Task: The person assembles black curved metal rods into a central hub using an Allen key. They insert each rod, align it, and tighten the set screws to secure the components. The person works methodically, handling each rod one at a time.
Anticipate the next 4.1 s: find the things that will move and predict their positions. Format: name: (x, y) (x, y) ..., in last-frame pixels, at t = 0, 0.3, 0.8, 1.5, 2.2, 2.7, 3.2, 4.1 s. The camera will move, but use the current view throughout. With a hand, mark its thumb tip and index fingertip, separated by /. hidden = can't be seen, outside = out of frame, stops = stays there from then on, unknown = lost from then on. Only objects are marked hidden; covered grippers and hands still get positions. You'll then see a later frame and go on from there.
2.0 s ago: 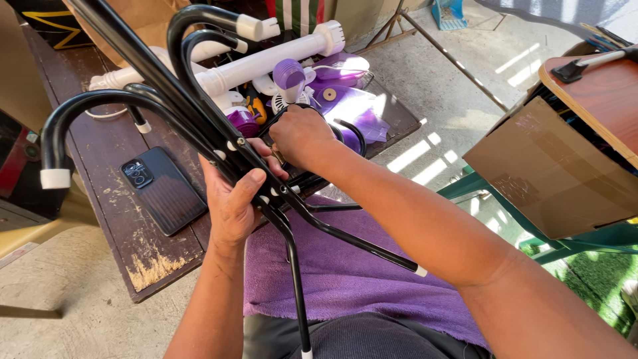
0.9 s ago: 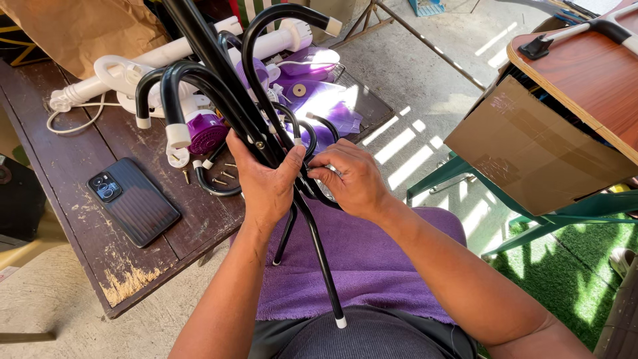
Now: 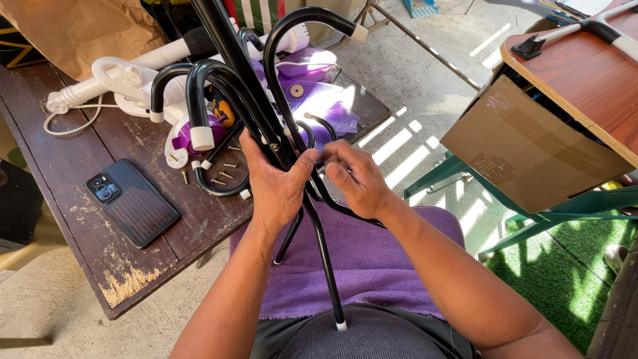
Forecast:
left hand: (313, 151)/(264, 121) (317, 154)/(272, 122) (321, 154)/(276, 121) (316, 154)/(274, 123) (318, 155)/(275, 122) (298, 150)/(264, 122) stops
right hand: (324, 171)/(330, 171) (317, 169)/(332, 177) (355, 174)/(340, 162) (329, 176)/(330, 172) (330, 184)/(333, 174) (344, 192)/(340, 201) (352, 197)/(334, 192) (336, 198)/(329, 190)

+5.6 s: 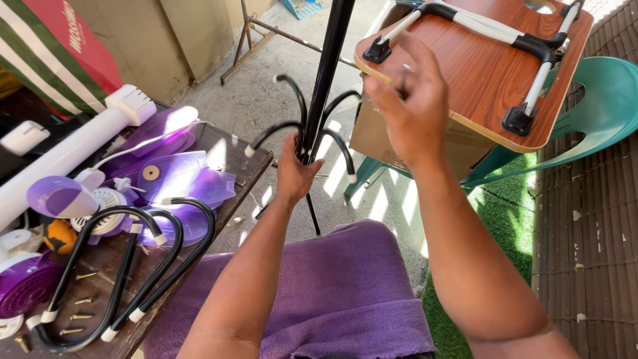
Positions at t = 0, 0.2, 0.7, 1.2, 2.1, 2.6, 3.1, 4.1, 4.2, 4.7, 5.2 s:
black coat rack pole with hooks and legs: (317, 108) (321, 126) (306, 155) (280, 163) (266, 174) (254, 188) stops
black curved hook rod with white tips: (88, 225) (88, 225) (88, 225) (88, 225) (88, 225) (88, 225) (88, 225) (88, 225) (88, 225) (60, 170) (264, 123)
silver Allen key: hidden hidden hidden hidden hidden (137, 246) (80, 273) hidden hidden (86, 273) (86, 273)
left hand: (324, 159)/(304, 131) (317, 180)/(300, 160) (302, 232)/(283, 217) (290, 186)/(263, 160) (277, 199)/(266, 183) (33, 316)/(38, 300) (54, 310)/(68, 299) (26, 248)/(37, 252) (27, 246)/(41, 244) outside (274, 181)/(223, 147)
right hand: (370, 82)/(393, 43) (321, 81)/(334, 79) (303, 136)/(313, 136) (275, 170)/(288, 168) (282, 192)/(282, 169) (109, 267)/(129, 254) (84, 289)/(81, 271) (165, 181)/(163, 190) (144, 196)/(161, 192) (119, 173)/(137, 174) (297, 122)/(310, 109)

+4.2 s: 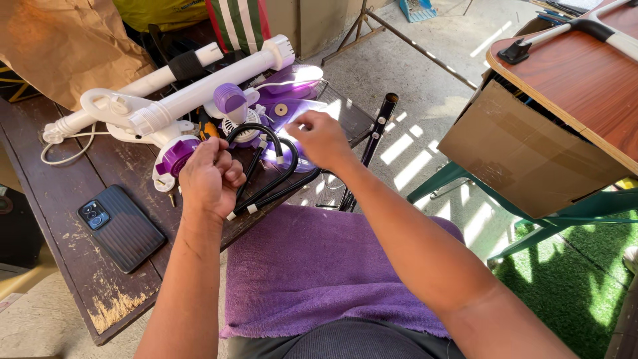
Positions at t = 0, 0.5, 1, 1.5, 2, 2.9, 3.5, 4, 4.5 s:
black coat rack pole with hooks and legs: (368, 154) (368, 154) (368, 154) (381, 128) (393, 130) (393, 138) stops
black curved hook rod with white tips: (237, 131) (250, 91) (417, 88) (413, 94) (429, 99) (434, 107) (427, 110) stops
left hand: (214, 141)/(222, 142) (197, 144)/(187, 135) (402, 143)/(367, 104) (408, 130)/(382, 109) (421, 136)/(399, 126) (426, 144)/(404, 138) (411, 142)/(402, 139) stops
right hand: (289, 131)/(297, 133) (295, 102)/(302, 107) (449, 92)/(465, 84) (445, 98)/(457, 93) (464, 99)/(476, 95) (467, 105)/(480, 101) (500, 115)/(503, 93) (423, 143)/(426, 137) (415, 139)/(430, 117)

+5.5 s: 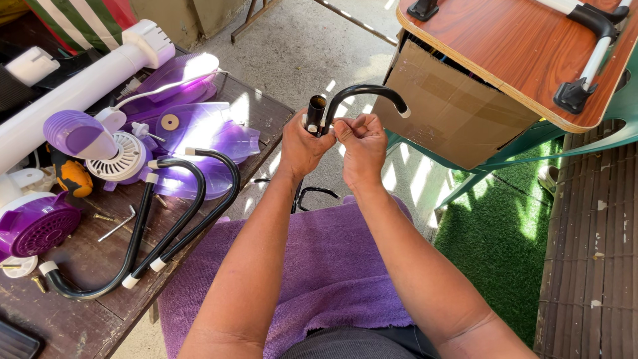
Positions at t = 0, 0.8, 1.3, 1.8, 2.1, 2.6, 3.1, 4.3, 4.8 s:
black coat rack pole with hooks and legs: (312, 132) (312, 130) (311, 134) (342, 143) (331, 135) (303, 138) stops
black curved hook rod with white tips: (342, 95) (342, 95) (341, 99) (378, 121) (368, 107) (334, 95) (340, 98) (343, 96) (337, 96)
left hand: (337, 132)/(325, 124) (335, 132)/(323, 127) (338, 133)/(324, 125) (363, 149)/(352, 132) (353, 141)/(343, 133) (323, 146)/(312, 134) (324, 150)/(314, 135) (328, 152)/(317, 138) (327, 151)/(312, 135)
right hand: (341, 122)/(354, 123) (340, 134)/(345, 124) (334, 134)/(336, 131) (345, 120)/(327, 129) (341, 140)/(332, 137) (333, 144)/(331, 145) (336, 139)/(333, 131) (325, 134)/(330, 127) (325, 131)/(325, 149)

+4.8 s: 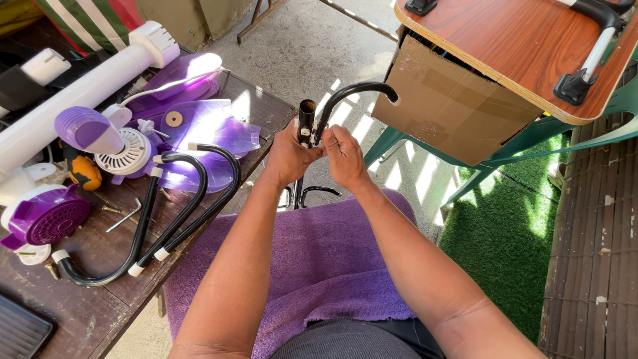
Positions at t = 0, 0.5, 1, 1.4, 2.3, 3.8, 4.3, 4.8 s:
black coat rack pole with hooks and legs: (304, 140) (305, 139) (303, 125) (298, 123) (281, 171) (298, 158) stops
black curved hook rod with white tips: (338, 96) (339, 92) (336, 94) (332, 88) (324, 88) (322, 82) stops
silver Allen key: (126, 217) (126, 217) (126, 217) (126, 217) (341, 136) (330, 106) (327, 107) (328, 125)
small brass screw: (320, 146) hidden hidden hidden hidden (317, 119) stops
left hand: (328, 150)/(314, 135) (323, 147)/(306, 125) (316, 150)/(285, 110) (307, 163)/(278, 119) (321, 111)/(303, 73) (311, 125)/(302, 108) stops
right hand: (326, 131)/(326, 148) (321, 132)/(324, 142) (254, 179)/(263, 170) (120, 193)/(128, 185) (339, 141)/(337, 130) (326, 115)/(335, 101) (321, 115)/(334, 77) (322, 144)/(329, 124)

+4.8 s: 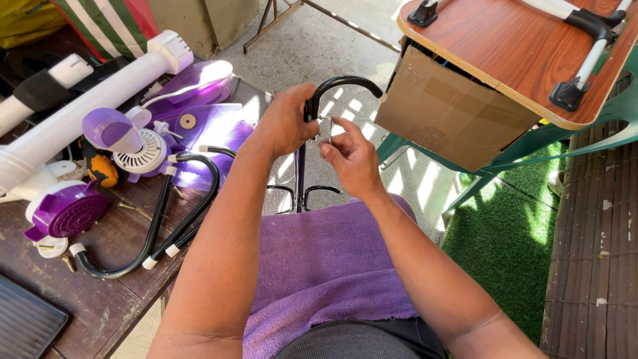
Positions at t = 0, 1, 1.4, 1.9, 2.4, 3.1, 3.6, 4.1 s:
silver Allen key: (330, 128) (327, 127) (326, 126) (322, 125) (320, 116) (327, 121) (349, 120) (338, 135)
small brass screw: (321, 120) hidden hidden hidden hidden hidden (324, 138) (325, 135)
right hand: (324, 146)/(330, 127) (330, 95)/(332, 92) (331, 136)/(329, 124) (325, 118)/(319, 129) (323, 97)/(326, 99) (330, 108)/(328, 115) (345, 118)/(348, 118) (333, 134)/(335, 134)

